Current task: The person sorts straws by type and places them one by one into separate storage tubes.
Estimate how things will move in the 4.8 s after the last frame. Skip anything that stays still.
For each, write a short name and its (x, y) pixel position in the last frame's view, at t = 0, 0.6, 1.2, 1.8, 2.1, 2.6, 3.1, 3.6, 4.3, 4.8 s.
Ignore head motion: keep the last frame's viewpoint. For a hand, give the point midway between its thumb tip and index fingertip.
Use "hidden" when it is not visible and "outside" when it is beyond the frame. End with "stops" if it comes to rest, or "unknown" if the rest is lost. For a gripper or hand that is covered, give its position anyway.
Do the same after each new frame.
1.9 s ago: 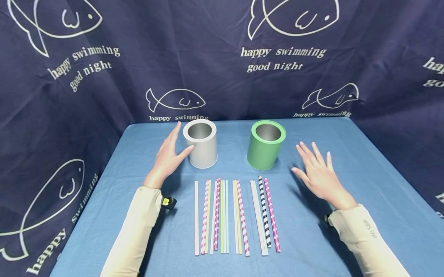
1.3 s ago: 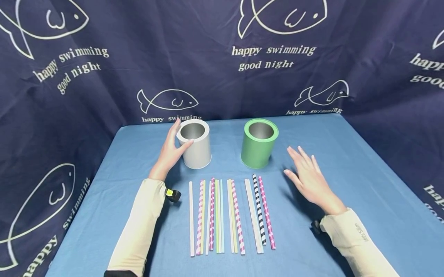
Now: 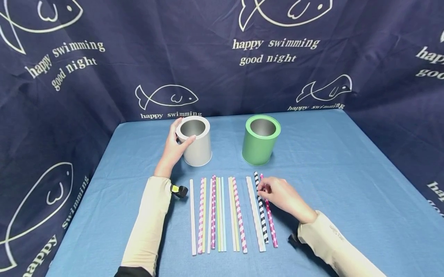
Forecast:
magenta polka-dot paper straw: (269, 211) (267, 209) (272, 200) (277, 179) (274, 168) (259, 150) (243, 131) (229, 113) (216, 115) (207, 118)
right hand: (263, 193) (269, 196) (274, 188) (280, 173) (277, 164) (260, 150) (245, 131) (231, 113) (219, 112) (208, 117)

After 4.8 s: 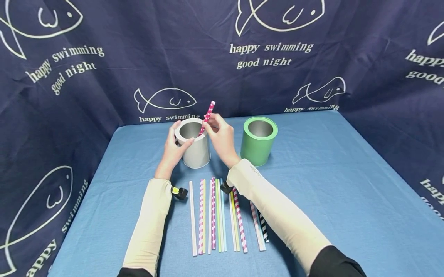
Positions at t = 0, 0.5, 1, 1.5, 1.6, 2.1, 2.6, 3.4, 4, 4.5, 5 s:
right hand: (207, 119) (204, 124) (204, 124) (214, 126) (218, 127) (232, 131) (239, 137) (248, 153) (254, 164) (260, 179) (262, 188)

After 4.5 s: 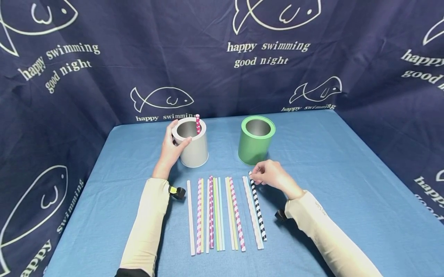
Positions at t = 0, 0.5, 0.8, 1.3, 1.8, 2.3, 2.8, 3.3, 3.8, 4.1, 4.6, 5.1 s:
black and white striped paper straw: (257, 206) (257, 206) (257, 206) (260, 206) (259, 192) (258, 176) (259, 163) (260, 155) (254, 136) (247, 125) (229, 113) (213, 111)
right hand: (256, 178) (258, 186) (258, 190) (259, 190) (263, 176) (263, 164) (266, 157) (266, 149) (260, 134) (254, 124) (238, 111) (223, 107)

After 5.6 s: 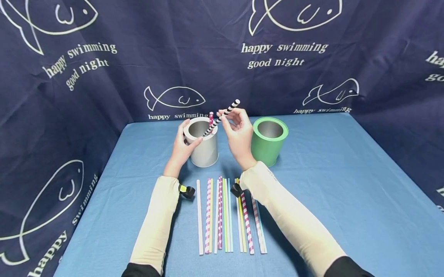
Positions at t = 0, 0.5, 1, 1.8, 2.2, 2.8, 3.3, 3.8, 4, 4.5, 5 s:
black and white striped paper straw: (221, 119) (218, 120) (216, 122) (215, 123) stops
right hand: (228, 113) (221, 116) (220, 119) (219, 120) (218, 119) (219, 120) (228, 122) (240, 126) (244, 129) (253, 136) (256, 146)

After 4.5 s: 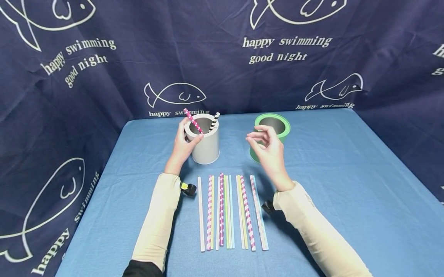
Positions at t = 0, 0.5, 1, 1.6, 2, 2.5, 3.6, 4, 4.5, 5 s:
pale pink patterned paper straw: (257, 212) (257, 212) (257, 212) (257, 212) (257, 212) (257, 212) (254, 209) (253, 204) (252, 193) (252, 181)
right hand: (254, 133) (258, 143) (259, 155) (259, 172) (258, 181) (259, 192) (256, 192) (256, 186) (255, 177) (256, 167)

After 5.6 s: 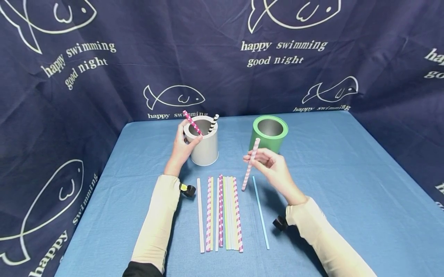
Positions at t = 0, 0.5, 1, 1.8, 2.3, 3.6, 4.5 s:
pale pink patterned paper straw: (250, 165) (249, 142) (238, 132) (217, 125) (214, 125) (212, 129) (210, 130)
right hand: (253, 158) (250, 141) (242, 133) (220, 123) (215, 123) (217, 125) (231, 137)

